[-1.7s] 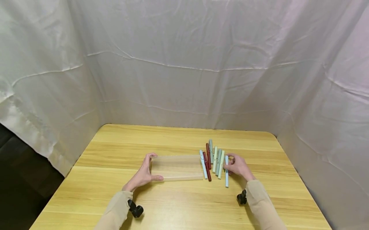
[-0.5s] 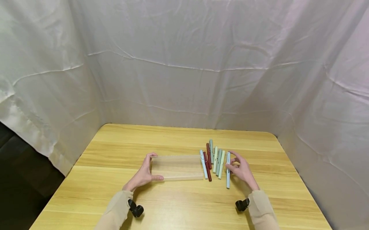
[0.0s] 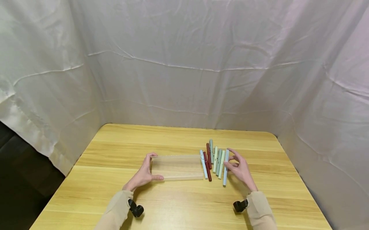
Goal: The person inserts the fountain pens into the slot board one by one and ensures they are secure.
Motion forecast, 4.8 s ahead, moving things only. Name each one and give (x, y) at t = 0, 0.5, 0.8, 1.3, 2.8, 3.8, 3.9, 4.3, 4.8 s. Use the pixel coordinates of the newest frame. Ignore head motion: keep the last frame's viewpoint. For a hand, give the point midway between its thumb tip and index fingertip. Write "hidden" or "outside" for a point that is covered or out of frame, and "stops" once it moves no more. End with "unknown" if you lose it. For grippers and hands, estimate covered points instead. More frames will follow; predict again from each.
light blue fountain pen: (226, 168) (218, 164) (215, 162) (210, 159) (203, 159) (201, 161) stops
right hand: (226, 156) (220, 153) (218, 152) (214, 150) (206, 149) (202, 153) (202, 153) (202, 152) (200, 151)

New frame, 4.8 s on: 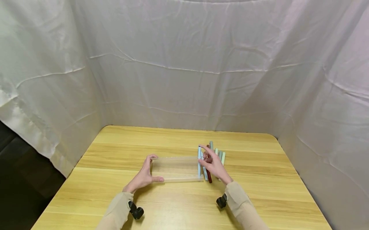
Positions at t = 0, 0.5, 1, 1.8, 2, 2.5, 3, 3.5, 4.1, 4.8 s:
pale green fountain pen: (223, 159) (223, 159) (223, 159) (223, 159) (223, 159) (223, 159) (222, 167) (222, 168) (223, 170) (224, 172)
right hand: (200, 152) (200, 152) (201, 152) (216, 156) (219, 156) (223, 158) (223, 159) stops

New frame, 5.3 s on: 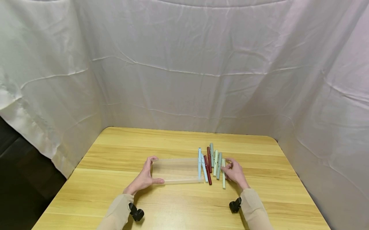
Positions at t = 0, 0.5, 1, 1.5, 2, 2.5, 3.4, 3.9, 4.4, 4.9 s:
pale green fountain pen: (224, 174) (224, 173) (224, 173) (225, 170) (224, 169) (222, 165) (213, 161) (210, 161) (206, 158) (203, 157)
right hand: (225, 163) (225, 163) (224, 164) (225, 163) (224, 160) (224, 157) (215, 155) (213, 152) (209, 151) (206, 148)

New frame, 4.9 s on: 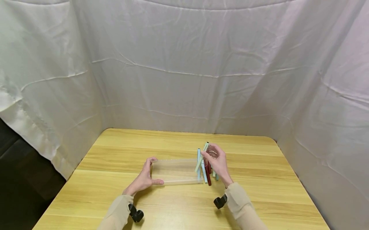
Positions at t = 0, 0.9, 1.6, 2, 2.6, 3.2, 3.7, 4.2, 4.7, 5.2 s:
pale green fountain pen: (202, 157) (198, 161) (197, 164) stops
right hand: (205, 149) (199, 153) (197, 158) (195, 156) (194, 155) (193, 154) (196, 153) (211, 154) (220, 157) (222, 160)

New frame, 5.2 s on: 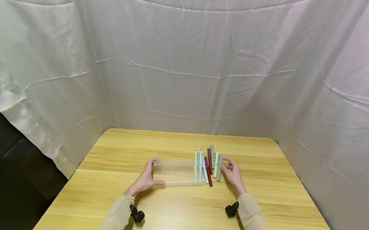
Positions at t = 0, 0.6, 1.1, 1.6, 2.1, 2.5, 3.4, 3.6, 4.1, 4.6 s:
gray-green fountain pen: (220, 168) (220, 168) (219, 168) (219, 168) (219, 171) (220, 172) (221, 174) stops

